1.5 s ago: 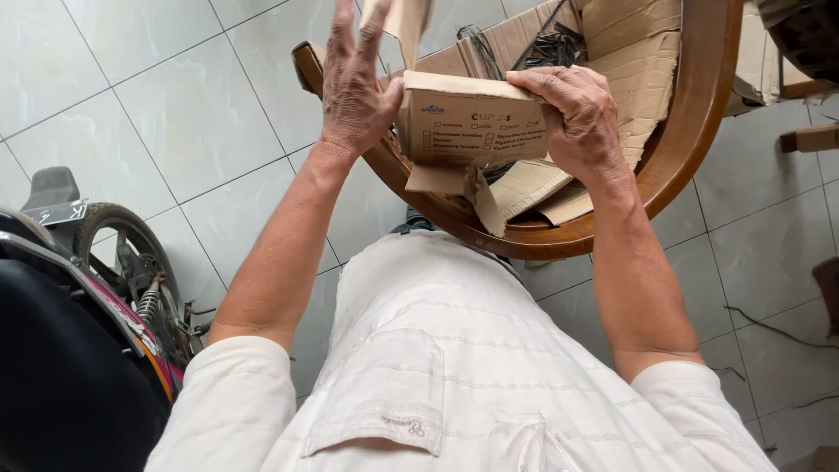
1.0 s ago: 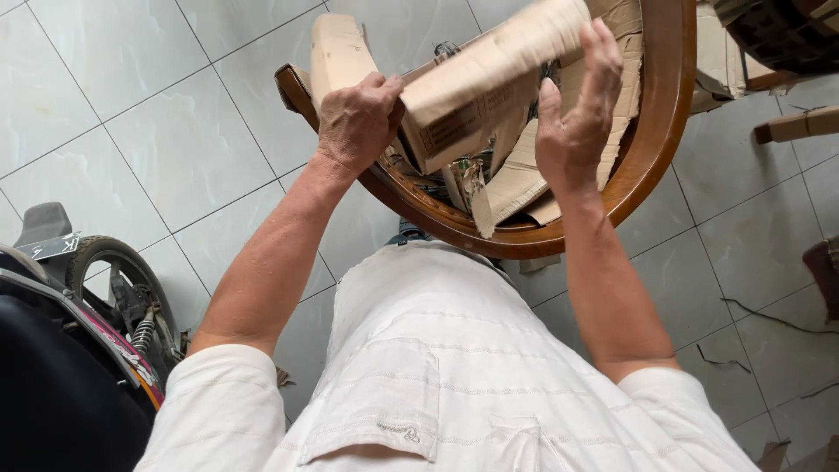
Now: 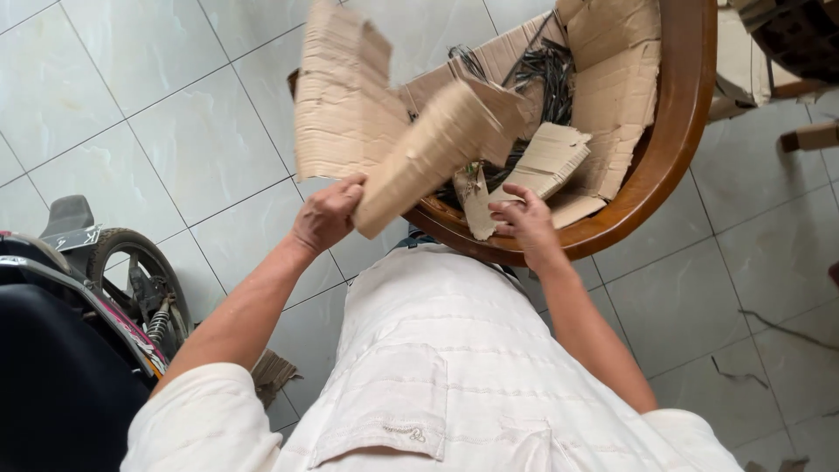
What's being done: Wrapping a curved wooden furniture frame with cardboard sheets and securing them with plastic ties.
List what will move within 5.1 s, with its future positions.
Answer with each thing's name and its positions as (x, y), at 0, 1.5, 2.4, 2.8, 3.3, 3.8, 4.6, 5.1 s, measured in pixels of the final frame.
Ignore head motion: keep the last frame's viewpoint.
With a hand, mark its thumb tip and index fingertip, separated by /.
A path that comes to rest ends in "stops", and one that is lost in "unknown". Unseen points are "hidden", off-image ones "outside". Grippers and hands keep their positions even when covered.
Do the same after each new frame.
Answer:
long creased cardboard sheet: (387, 151) (403, 208) (415, 208) (411, 210) (419, 205) (429, 200) (424, 188) (430, 189)
small pale ribbed cardboard piece: (545, 160) (545, 160) (545, 160) (545, 160) (545, 160) (543, 143) (579, 143) (503, 123)
left hand: (361, 200)/(355, 199) (398, 226)/(399, 227) (424, 233)/(425, 235) (435, 271)/(427, 265) (433, 219)/(427, 213) (436, 227)/(434, 213) (436, 224)/(435, 216) (433, 226)/(442, 212)
right hand: (499, 206)/(506, 186) (531, 211)/(527, 203) (465, 210)/(472, 174) (389, 221)/(398, 190) (463, 231)/(463, 213) (560, 181)/(574, 176) (606, 114)/(607, 94) (554, 138)/(559, 149)

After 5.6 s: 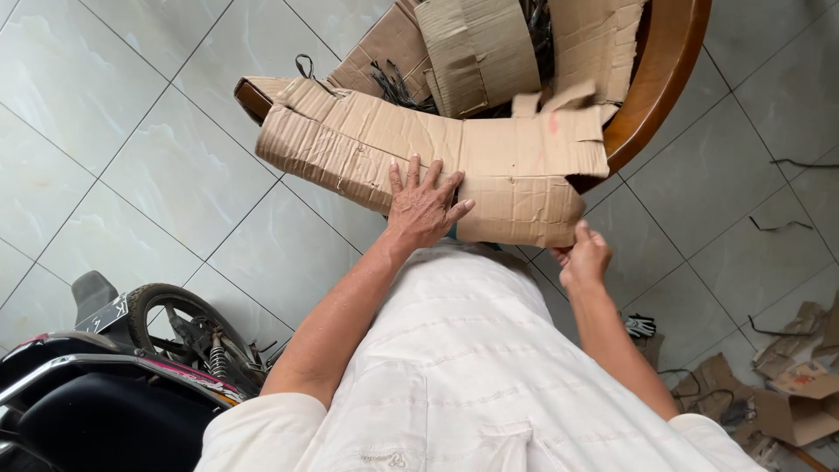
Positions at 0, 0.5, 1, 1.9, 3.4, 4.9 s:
long creased cardboard sheet: (430, 157) (430, 155) (422, 153) (437, 141) (424, 166) (402, 171)
left hand: (472, 202)/(461, 177) (459, 224)/(469, 180) (455, 218)/(463, 174) (461, 218)/(465, 173) (460, 194)/(443, 180) (385, 152)/(382, 154)
right hand: (588, 222)/(580, 232) (603, 180)/(606, 155) (488, 115)/(513, 130) (524, 98)/(553, 111) (422, 152)/(430, 149) (399, 149)/(393, 146)

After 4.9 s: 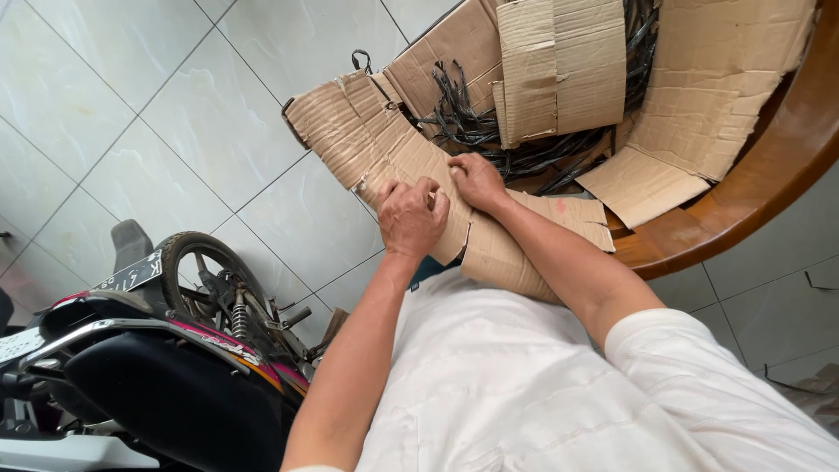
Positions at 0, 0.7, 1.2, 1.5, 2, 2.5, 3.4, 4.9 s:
long creased cardboard sheet: (452, 203) (431, 179) (447, 220) (454, 218) (453, 222) (453, 225) (433, 196) (431, 215)
black plastic tie: hidden (471, 119) (464, 178) (486, 197) (560, 217) (516, 192) (533, 176) (466, 129)
left hand: (440, 193)/(436, 194) (445, 181)/(439, 178) (471, 174)/(456, 177) (453, 167)/(454, 189) (444, 172)/(438, 190) (446, 176)/(440, 197) (438, 222)/(432, 210) (375, 172)/(385, 185)
right hand: (453, 170)/(446, 163) (474, 120)/(474, 118) (482, 191)/(474, 182) (506, 220)/(507, 211) (706, 208)/(720, 183) (471, 215)/(472, 222) (424, 134)/(416, 131) (398, 129)/(426, 136)

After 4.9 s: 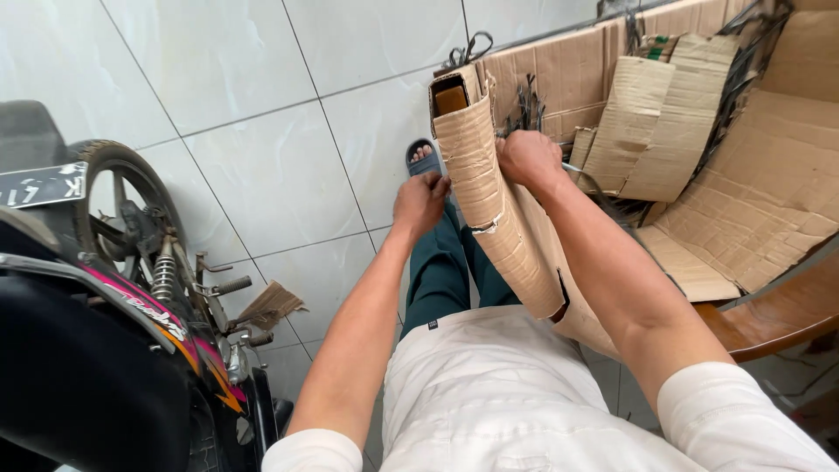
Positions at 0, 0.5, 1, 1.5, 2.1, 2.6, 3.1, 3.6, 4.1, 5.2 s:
long creased cardboard sheet: (524, 256) (524, 256) (586, 312) outside stops
black plastic tie: (570, 170) (498, 165) (470, 232) (517, 212) (508, 206) (502, 203) (488, 211) (489, 212) (528, 212) (496, 218)
left hand: (445, 175)/(447, 192) (421, 225)/(427, 237) (462, 267)/(457, 284) (515, 224)/(515, 198) (502, 202)/(505, 212) (506, 200)/(511, 212) (497, 194)/(502, 200) (499, 193)/(509, 199) (509, 200)/(515, 202) (481, 187)/(487, 198)
right hand: (494, 140)/(511, 157) (504, 171)/(502, 184) (474, 223)/(505, 193) (518, 222)/(511, 213) (515, 225)/(514, 234) (526, 197)/(510, 176) (516, 213)/(514, 205) (535, 219)/(526, 232) (589, 203)/(572, 214) (501, 233)/(497, 216)

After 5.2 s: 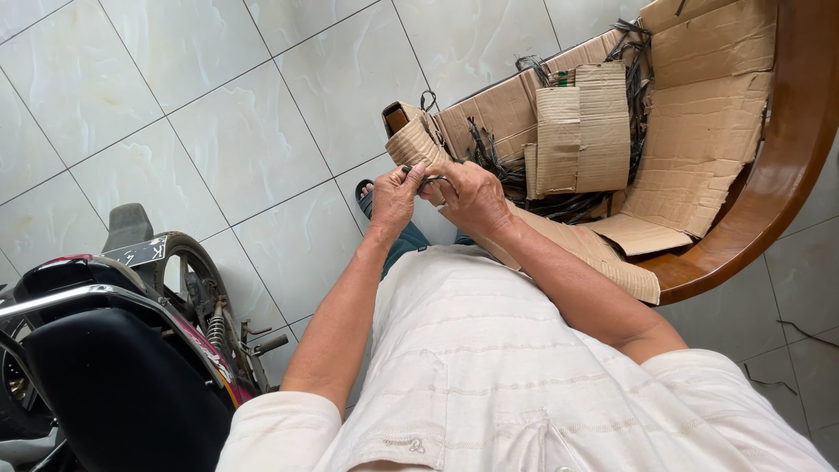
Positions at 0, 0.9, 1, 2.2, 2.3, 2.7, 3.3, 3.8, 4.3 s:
left hand: (421, 165)/(430, 174) (413, 152)/(424, 176) (411, 150)/(419, 172) (416, 183)/(421, 201) (428, 175)/(435, 193) (446, 181)/(450, 174) (443, 187)/(448, 187) (436, 171)/(440, 178) (433, 169)/(439, 179)
right hand: (433, 183)/(425, 170) (436, 203)/(430, 192) (437, 203)/(432, 192) (473, 174)/(475, 179) (480, 183)/(482, 189) (451, 182)/(451, 191) (434, 170)/(437, 178) (449, 159)/(452, 182) (437, 178)/(440, 178)

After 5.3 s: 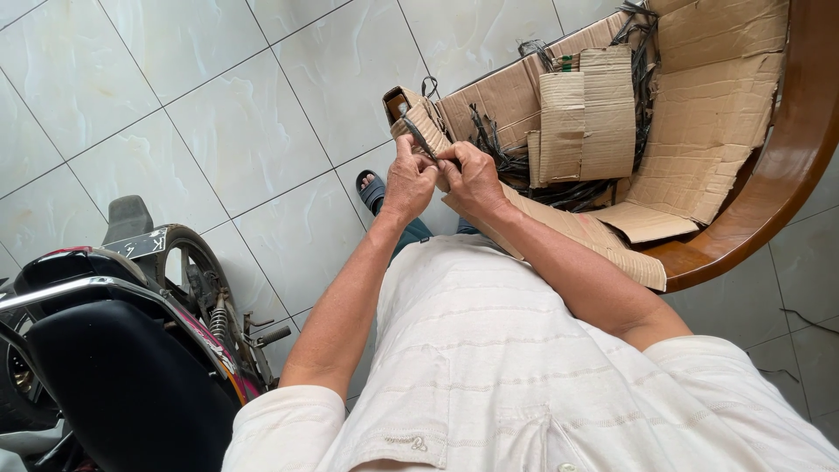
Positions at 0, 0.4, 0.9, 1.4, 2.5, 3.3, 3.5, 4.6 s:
long creased cardboard sheet: (527, 216) (527, 216) (527, 216) (527, 216) (527, 216) (527, 216) (527, 216) (589, 234)
black plastic tie: (427, 149) (435, 148) (434, 160) (431, 159) (440, 164) (440, 166) (443, 162) (451, 160)
left hand: (432, 168)/(424, 142) (438, 174)/(426, 141) (435, 172)/(427, 141) (427, 171)/(427, 140) (438, 171)/(433, 166) (421, 183)/(421, 180) (419, 180)/(420, 178) (487, 220)/(478, 228)
right hand: (441, 160)/(437, 158) (444, 157)/(443, 153) (441, 168)/(434, 159) (441, 169)/(440, 168) (440, 165)/(440, 168) (447, 152)/(454, 160) (456, 150)/(459, 153) (578, 239)/(595, 225)

